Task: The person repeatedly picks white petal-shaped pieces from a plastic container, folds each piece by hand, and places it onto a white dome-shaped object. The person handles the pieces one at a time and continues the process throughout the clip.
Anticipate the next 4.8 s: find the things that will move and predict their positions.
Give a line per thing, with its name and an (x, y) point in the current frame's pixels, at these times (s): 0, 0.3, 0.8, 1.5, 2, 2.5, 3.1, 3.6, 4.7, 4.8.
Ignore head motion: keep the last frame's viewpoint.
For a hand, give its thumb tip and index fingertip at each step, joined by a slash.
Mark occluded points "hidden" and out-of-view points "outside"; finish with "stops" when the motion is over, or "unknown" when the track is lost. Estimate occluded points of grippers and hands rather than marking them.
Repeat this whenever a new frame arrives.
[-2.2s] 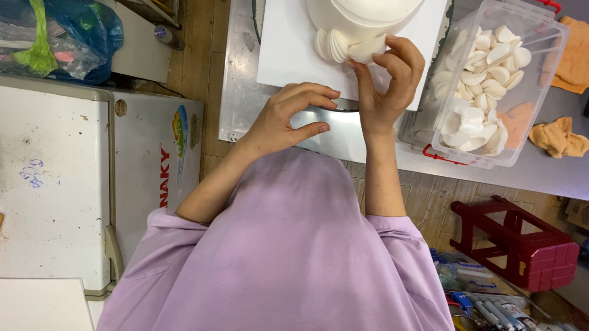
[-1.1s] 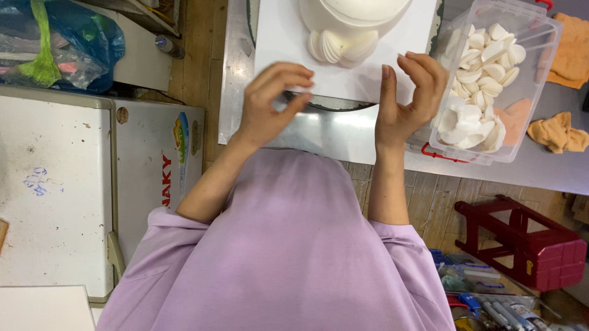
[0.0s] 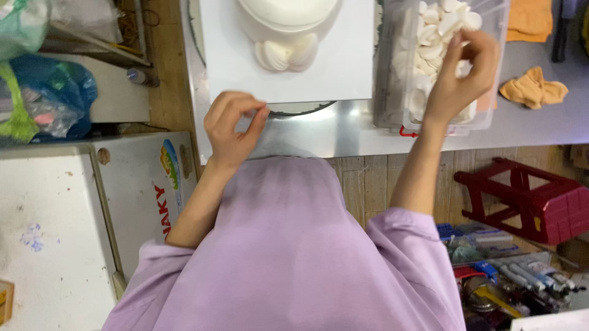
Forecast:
white layered petal piece: hidden hidden hidden (463, 29) (345, 110) (304, 120) (297, 128) (303, 132) stops
left hand: (268, 105)/(261, 104) (285, 122)/(278, 121) (289, 121)/(284, 120) (299, 126)/(295, 124) (342, 126)/(340, 96) (289, 122)/(291, 101) (285, 129)/(279, 108) (299, 156)/(291, 119) stops
right hand: (457, 36)/(459, 33) (430, 56)/(445, 42) (415, 40)/(413, 37) (454, 28)/(474, 17) (349, 120)/(341, 104) (303, 132)/(302, 116) (312, 128)/(303, 129) (300, 146)/(310, 124) (301, 147)/(310, 127) (305, 147)/(311, 128)

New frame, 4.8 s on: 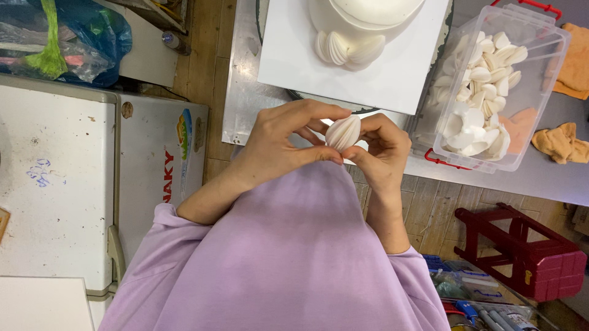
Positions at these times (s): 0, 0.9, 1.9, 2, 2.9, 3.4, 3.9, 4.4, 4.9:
white layered petal piece: (343, 132) (342, 140) (329, 133) (328, 137) (347, 139) (334, 144) (333, 141) (336, 141) (334, 123)
left hand: (341, 159)/(345, 113) (336, 157)/(347, 121) (324, 128)/(336, 114) (324, 129)/(335, 119) (340, 150)/(351, 128) (332, 140)/(327, 135) (327, 159)/(340, 127) (326, 172)/(341, 126) (330, 139)/(341, 108)
right hand: (343, 147)/(352, 130) (339, 159)/(341, 134) (328, 151)/(332, 130) (326, 153)/(331, 132) (347, 151)/(347, 131) (334, 140)/(340, 135) (337, 154)/(338, 126) (356, 152)/(341, 123) (335, 139)/(345, 111)

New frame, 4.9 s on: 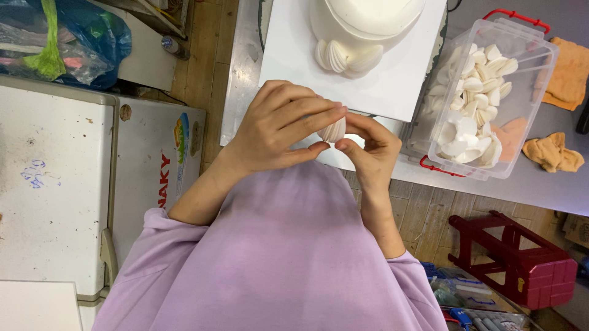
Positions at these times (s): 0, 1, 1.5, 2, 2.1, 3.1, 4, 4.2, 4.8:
white dome cake on square board: (364, 16) (364, 16) (364, 16) (364, 16) (364, 16) outside outside stops
white layered petal piece: (333, 128) (340, 47) (340, 46) (340, 50) (339, 49) (339, 44) (337, 28) stops
left hand: (330, 143)/(341, 113) (342, 64)/(333, 36) (333, 62)/(324, 33) (339, 64)/(332, 37) (340, 63)/(331, 36) (360, 70)/(347, 24) (326, 55)/(322, 33) (328, 57)/(320, 34) (329, 112)/(337, 106)
right hand: (334, 143)/(344, 116) (351, 128)/(348, 116) (373, 106)/(378, 88) (338, 106)/(350, 77) (337, 106)/(349, 78) (380, 110)/(382, 97) (358, 110)/(367, 88) (393, 105)/(403, 87) (495, 72)/(506, 60)

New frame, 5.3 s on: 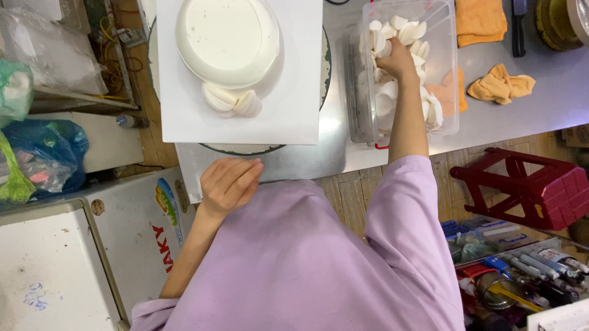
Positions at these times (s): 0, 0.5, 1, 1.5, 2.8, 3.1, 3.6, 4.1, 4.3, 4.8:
white layered petal piece: hidden hidden (374, 71) (312, 160) (276, 181) (265, 185) (260, 172) (260, 171) (257, 171) (260, 180)
clear plastic container with red handles: (403, 70) (391, 79) stops
left hand: (256, 166)/(259, 164) (259, 165)/(262, 163) (257, 169)/(259, 167) (300, 181)/(296, 149) (271, 186)/(259, 171) (255, 189)/(244, 156) (264, 200)/(241, 168) (262, 196)/(242, 169) (249, 182)/(234, 168) (243, 185)/(231, 169)
right hand: (368, 58)/(383, 35) (379, 64)/(382, 60) (368, 76)/(374, 63) (322, 172)/(311, 143) (274, 186)/(274, 141) (278, 185)/(285, 138) (279, 179)/(282, 150) (278, 177)/(283, 149) (271, 179)/(276, 151) (282, 176)/(280, 161)

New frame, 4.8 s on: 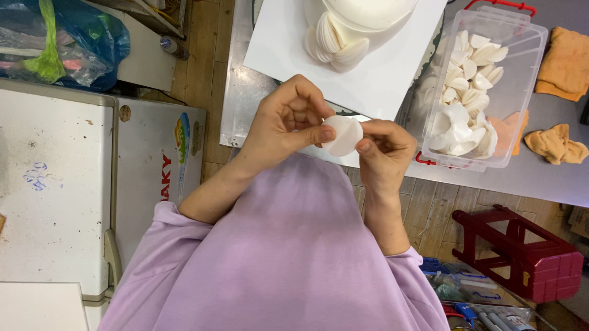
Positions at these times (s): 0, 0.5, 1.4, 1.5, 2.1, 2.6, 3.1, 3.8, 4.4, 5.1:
left hand: (333, 131)/(324, 111) (348, 147)/(337, 117) (335, 163)/(330, 127) (344, 155)/(331, 125) (330, 131)/(316, 101) (342, 146)/(336, 109) (338, 135)/(340, 111) (328, 128)/(335, 113) (330, 128)/(336, 116) (330, 128)/(335, 118)
right hand: (361, 140)/(360, 125) (351, 141)/(358, 123) (359, 146)/(360, 124) (353, 144)/(359, 121) (346, 136)/(350, 125) (348, 141)/(363, 118) (347, 137)/(362, 124) (352, 132)/(363, 120) (348, 135)/(355, 137) (349, 136)/(356, 142)

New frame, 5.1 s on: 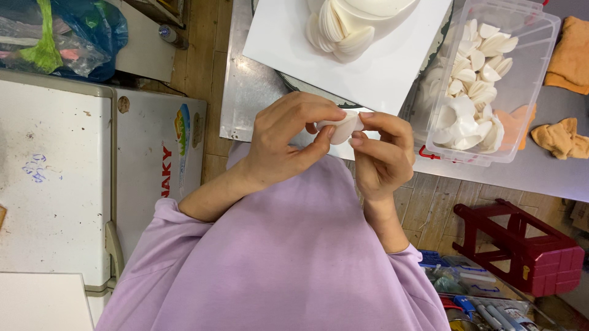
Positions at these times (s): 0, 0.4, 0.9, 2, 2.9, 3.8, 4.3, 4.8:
white layered petal piece: (339, 126) (338, 127) (341, 126) (343, 128) (345, 140) (341, 118) (337, 127) (343, 128)
left hand: (332, 124)/(338, 114) (332, 123)/(338, 113) (331, 125)/(338, 113) (335, 132)/(346, 116) (345, 165)/(355, 124) (337, 144)/(341, 95) (325, 156)/(340, 110) (331, 154)/(342, 116)
right hand: (351, 132)/(359, 138) (350, 132)/(355, 138) (353, 141)/(372, 127) (345, 133)/(356, 122) (359, 139)/(369, 104) (333, 147)/(377, 107) (328, 152)/(362, 117) (339, 144)/(359, 132)

